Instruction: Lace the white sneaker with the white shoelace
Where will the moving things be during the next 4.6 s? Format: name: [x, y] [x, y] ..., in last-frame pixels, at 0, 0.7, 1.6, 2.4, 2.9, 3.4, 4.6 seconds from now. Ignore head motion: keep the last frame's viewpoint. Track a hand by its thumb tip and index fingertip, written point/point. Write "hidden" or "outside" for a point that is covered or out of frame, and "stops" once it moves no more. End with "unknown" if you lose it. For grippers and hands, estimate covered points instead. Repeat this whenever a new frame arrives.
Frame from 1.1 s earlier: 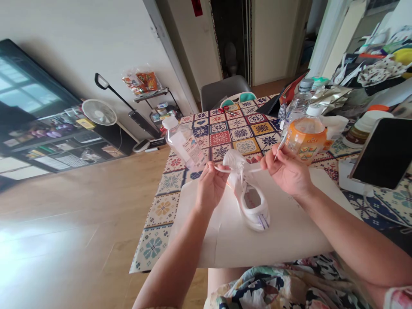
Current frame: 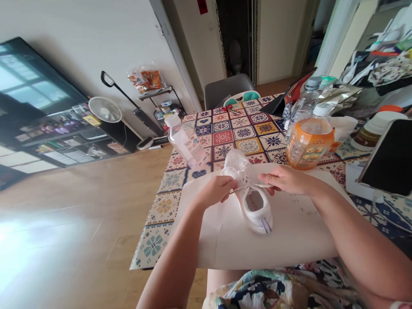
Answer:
left hand: [237, 182]/[230, 194] [239, 191]/[236, 194] [249, 187]/[245, 178] [247, 185]/[239, 184] [248, 183]/[245, 182] [249, 181]/[243, 185] [243, 184]/[240, 187]
right hand: [257, 176]/[273, 194] [266, 185]/[265, 188] [245, 185]/[248, 185] [247, 186]/[243, 181] [245, 182]/[246, 189] [247, 185]/[248, 189] [248, 182]/[254, 189]

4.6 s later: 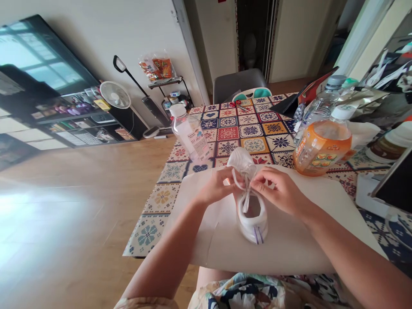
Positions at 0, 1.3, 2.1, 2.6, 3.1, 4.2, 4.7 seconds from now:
white shoelace: [247, 187] [243, 199] [244, 188] [250, 185] [250, 183] [247, 187] [245, 185]
left hand: [244, 184]/[241, 187] [251, 199]/[245, 196] [249, 193]/[243, 197] [217, 160]/[216, 173] [241, 188]/[241, 187] [247, 187]/[244, 188] [250, 190]/[244, 190]
right hand: [250, 183]/[256, 191] [255, 193]/[251, 194] [255, 190]/[257, 196] [308, 145]/[301, 160] [270, 169]/[268, 170] [252, 194]/[249, 196] [251, 192]/[249, 192]

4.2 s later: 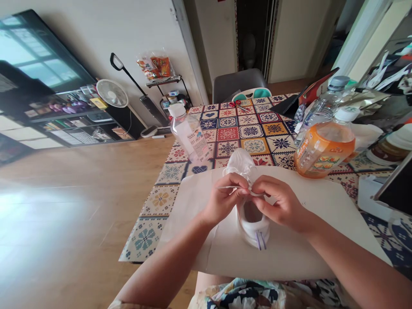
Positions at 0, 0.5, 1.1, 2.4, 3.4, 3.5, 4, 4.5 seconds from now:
white shoelace: [249, 191] [247, 188] [248, 174] [248, 191] [250, 192] [250, 191] [249, 191] [250, 187]
left hand: [249, 191]/[246, 191] [252, 194]/[246, 193] [223, 161]/[224, 170] [240, 187]/[230, 200] [236, 186]/[234, 193] [238, 185]/[236, 190] [245, 186]/[243, 190] [254, 194]/[251, 182]
right hand: [254, 197]/[251, 200] [253, 196]/[251, 196] [281, 174]/[277, 179] [259, 186]/[266, 195] [267, 192]/[268, 201] [267, 189]/[264, 198] [262, 182]/[261, 191] [251, 191]/[254, 190]

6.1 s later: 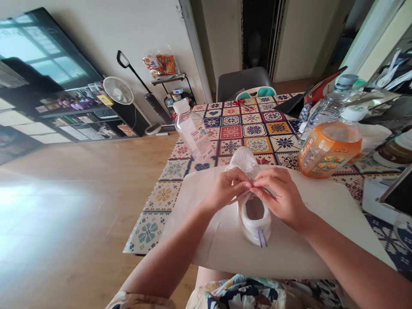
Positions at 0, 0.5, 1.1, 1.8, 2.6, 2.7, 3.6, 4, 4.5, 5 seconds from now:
left hand: [255, 185]/[247, 189] [247, 180]/[247, 184] [245, 182]/[242, 182] [255, 190]/[250, 186] [260, 197]/[252, 195] [259, 196]/[250, 194] [249, 188]/[243, 195] [199, 155]/[209, 169] [230, 178]/[231, 181] [258, 189]/[254, 172]
right hand: [253, 188]/[253, 190] [256, 198]/[259, 207] [266, 186]/[269, 198] [252, 190]/[250, 189] [257, 191]/[258, 191] [258, 193]/[257, 194] [260, 190]/[267, 199] [287, 182]/[286, 195] [301, 153]/[296, 163] [257, 190]/[252, 186]

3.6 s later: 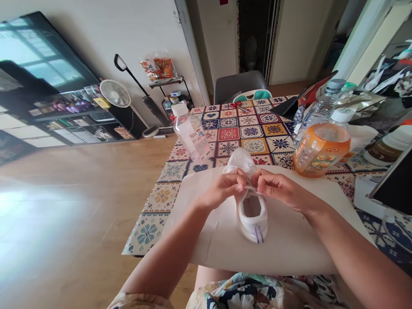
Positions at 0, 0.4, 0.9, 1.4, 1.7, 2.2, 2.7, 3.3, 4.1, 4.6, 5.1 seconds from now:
white shoelace: [249, 186] [248, 186] [248, 186] [251, 183] [252, 183] [251, 181] [252, 184] [247, 170] [249, 190] [249, 189] [250, 187]
left hand: [245, 187]/[240, 194] [197, 156]/[207, 169] [227, 178]/[229, 180] [254, 187]/[251, 172] [257, 189]/[249, 185] [256, 194]/[255, 192] [253, 184]/[253, 183] [224, 158]/[221, 165] [236, 173]/[233, 180] [234, 193]/[232, 200] [240, 184]/[240, 191]
right hand: [257, 188]/[264, 198] [281, 180]/[281, 193] [294, 152]/[290, 162] [253, 188]/[249, 185] [255, 184]/[250, 186] [254, 181]/[261, 181] [248, 189]/[254, 189] [282, 163]/[282, 168] [276, 192]/[284, 199] [265, 189]/[270, 201] [267, 184]/[261, 184]

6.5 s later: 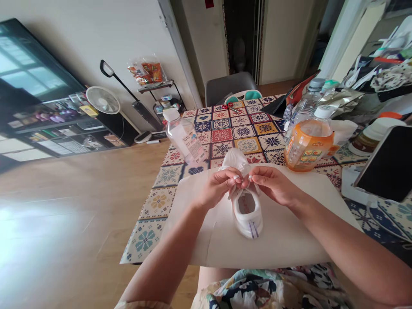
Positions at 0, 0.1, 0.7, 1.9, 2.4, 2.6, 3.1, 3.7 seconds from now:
white shoelace: [244, 183] [243, 182] [241, 183] [243, 184] [244, 188] [244, 188] [244, 190] [238, 191]
left hand: [238, 182]/[240, 183] [239, 183]/[241, 186] [246, 185]/[240, 180] [243, 180]/[237, 184] [236, 175]/[232, 182] [234, 174]/[233, 176] [243, 193]/[238, 191] [236, 191]/[234, 192]
right hand: [253, 178]/[251, 183] [248, 178]/[246, 182] [242, 185]/[243, 183] [244, 184]/[246, 189] [245, 202]/[252, 205] [248, 200]/[252, 200] [248, 189]/[251, 193] [244, 194]/[241, 188]

